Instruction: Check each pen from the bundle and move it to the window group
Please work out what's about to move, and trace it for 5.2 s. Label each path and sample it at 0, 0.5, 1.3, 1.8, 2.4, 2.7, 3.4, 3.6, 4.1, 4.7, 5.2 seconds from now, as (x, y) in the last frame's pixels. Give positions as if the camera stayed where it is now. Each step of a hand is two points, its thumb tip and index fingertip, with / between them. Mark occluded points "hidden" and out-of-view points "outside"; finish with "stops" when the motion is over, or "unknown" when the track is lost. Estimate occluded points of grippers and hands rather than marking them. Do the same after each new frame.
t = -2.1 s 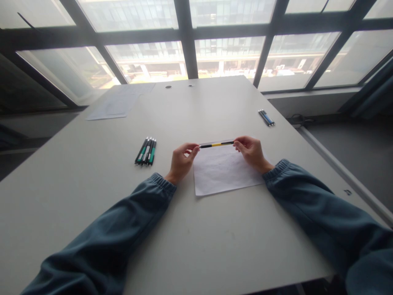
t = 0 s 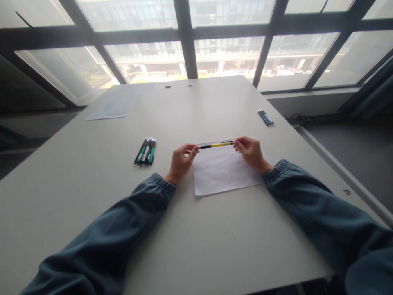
right hand: (233, 141)/(233, 145) (233, 141)/(234, 145) (234, 141)/(234, 147) (233, 141)/(234, 148) (234, 141)/(235, 149) (234, 141)/(235, 149) (234, 141)/(235, 150) (234, 141)/(235, 150) (234, 141)/(236, 151) (235, 140)/(237, 152) (229, 146)/(227, 145)

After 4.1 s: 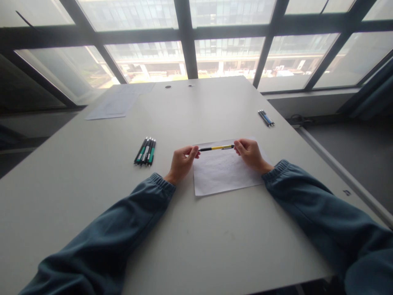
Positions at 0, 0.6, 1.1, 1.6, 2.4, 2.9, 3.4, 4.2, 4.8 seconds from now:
left hand: (199, 146)/(200, 156) (200, 147)/(200, 157) (199, 147)/(199, 155) (202, 152)/(202, 150) (203, 153)/(201, 158) (201, 152)/(197, 161) (201, 151)/(200, 146) (203, 151)/(201, 151) (201, 150)/(199, 159)
right hand: (234, 141)/(236, 151) (235, 141)/(237, 152) (229, 146)/(227, 146) (230, 145)/(229, 149) (231, 144)/(230, 152) (228, 147)/(226, 148) (231, 145)/(229, 146) stops

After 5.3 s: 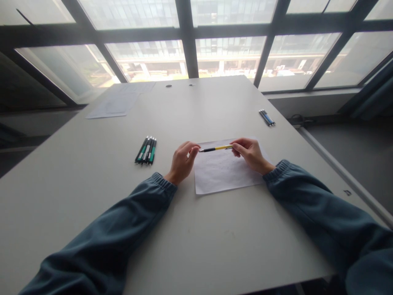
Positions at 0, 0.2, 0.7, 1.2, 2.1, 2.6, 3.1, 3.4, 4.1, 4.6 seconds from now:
yellow pen with black grip: (220, 148) (220, 147) (221, 147) (221, 148) (221, 147) (221, 147) (221, 147) (221, 147) (223, 146) (234, 139)
left hand: (198, 148)/(201, 151) (205, 153)/(201, 147) (204, 152)/(202, 151) (203, 151)/(201, 155) (207, 155)/(202, 146) (205, 153)/(204, 147) (203, 152)/(204, 148) (202, 151)/(205, 151) (200, 149)/(201, 149) (194, 146)/(195, 147)
right hand: (232, 144)/(231, 145) (234, 143)/(232, 145) (233, 143)/(232, 145) (233, 144)/(231, 145) (234, 143)/(232, 144) (233, 143)/(232, 145) (233, 143)/(232, 145) (234, 143)/(232, 145) (235, 142)/(234, 144) (246, 136)/(243, 138)

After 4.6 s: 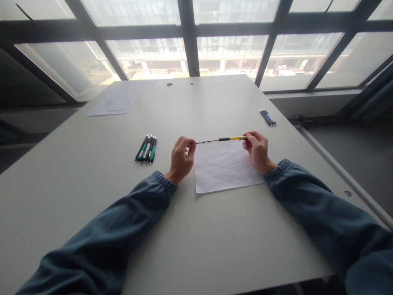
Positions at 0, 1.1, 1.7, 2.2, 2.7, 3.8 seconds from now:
yellow pen with black grip: (235, 138) (219, 145) (221, 152) stops
thin ink refill: (208, 142) (218, 156) stops
left hand: (194, 144)/(196, 146) (209, 155)/(209, 157) (211, 158)/(211, 159) (210, 157)/(210, 157) (207, 154)/(207, 155) (203, 152)/(203, 149)
right hand: (247, 135)/(244, 137) (230, 144)/(231, 144) (231, 148)/(230, 150) (222, 156)/(221, 157) (227, 152)/(224, 156) (229, 154)/(226, 157)

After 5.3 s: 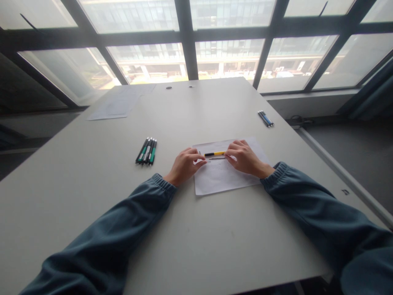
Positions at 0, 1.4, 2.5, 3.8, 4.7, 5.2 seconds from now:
left hand: (207, 162)/(206, 162) (203, 154)/(203, 155) (206, 158)/(205, 159) (199, 152)/(202, 148) (199, 154)/(200, 154) (204, 153)/(204, 153)

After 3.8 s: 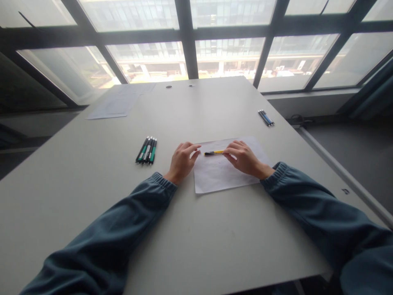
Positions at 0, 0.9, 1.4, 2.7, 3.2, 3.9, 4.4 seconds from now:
yellow pen with black grip: (219, 152) (219, 152) (219, 152) (219, 152) (219, 152) (221, 155) (228, 142)
thin ink refill: (216, 154) (216, 154) (216, 154) (216, 156) (216, 160) (219, 162) (217, 157)
left hand: (199, 151)/(202, 147) (199, 153)/(200, 153) (204, 153)/(204, 152) (207, 157)/(210, 156) (209, 160)/(210, 161) (210, 161)/(211, 163) (208, 158)/(209, 159)
right hand: (225, 154)/(225, 158) (226, 154)/(224, 158) (226, 154)/(224, 158) (225, 156)/(224, 160) (222, 162)/(222, 163) (226, 155)/(225, 155) (231, 144)/(230, 145)

